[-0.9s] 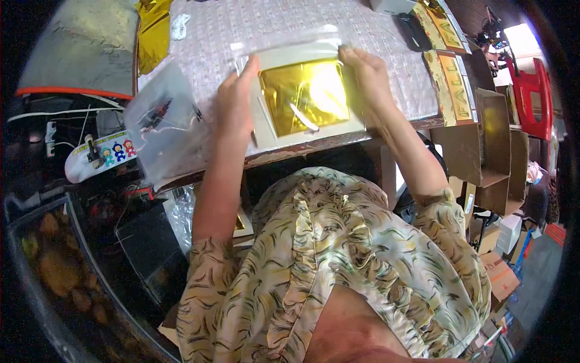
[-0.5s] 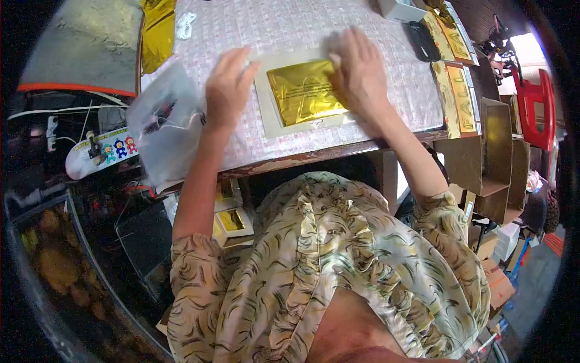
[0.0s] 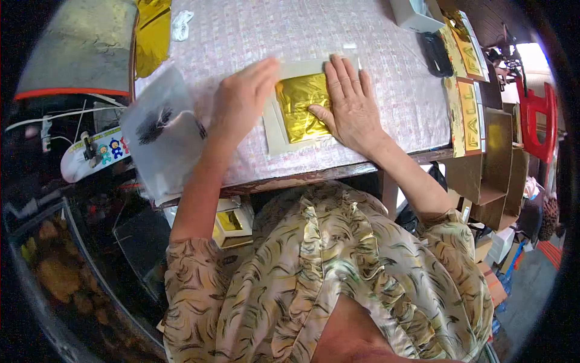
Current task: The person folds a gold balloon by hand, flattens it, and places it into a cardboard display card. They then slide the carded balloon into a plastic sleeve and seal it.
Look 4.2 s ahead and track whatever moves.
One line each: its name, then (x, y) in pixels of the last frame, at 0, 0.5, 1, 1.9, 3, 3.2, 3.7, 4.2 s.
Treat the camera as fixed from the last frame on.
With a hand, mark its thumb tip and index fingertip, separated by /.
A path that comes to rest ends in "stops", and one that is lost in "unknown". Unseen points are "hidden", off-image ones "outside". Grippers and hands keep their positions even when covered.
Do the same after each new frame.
left hand: (278, 85)/(275, 67) (267, 65)/(257, 58) (258, 46)/(268, 49) (270, 54)/(278, 52) (247, 54)/(243, 42) (248, 62)/(249, 54) (260, 52)/(250, 39) (252, 49)/(252, 51)
right hand: (310, 108)/(331, 64) (315, 105)/(331, 63) (301, 84)/(292, 52) (282, 43)/(286, 40) (469, 227)/(475, 217) (481, 220)/(486, 212) (477, 114)/(486, 90) (339, 46)/(325, 20)

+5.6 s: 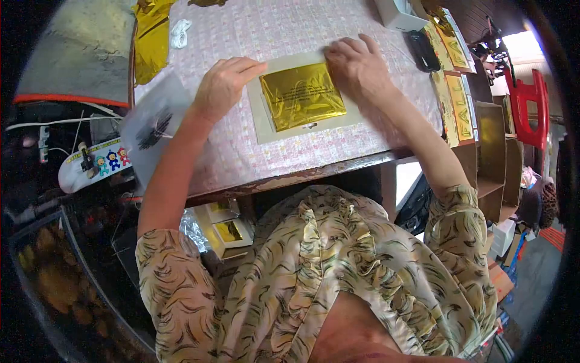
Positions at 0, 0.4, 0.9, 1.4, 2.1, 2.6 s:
carded gold balloon in clear plastic sleeve: (303, 95) (301, 95) (302, 94) (296, 90) (325, 94) (296, 145)
left hand: (246, 75)/(263, 65) (240, 84)/(262, 67) (230, 90)/(253, 67) (245, 56)/(248, 50) (270, 75)/(264, 76) (195, 135)/(216, 121)
right hand: (335, 70)/(329, 52) (273, 95)/(281, 61) (320, 80)/(333, 49) (351, 80)/(362, 51) (376, 50)/(372, 50) (355, 63)/(343, 61)

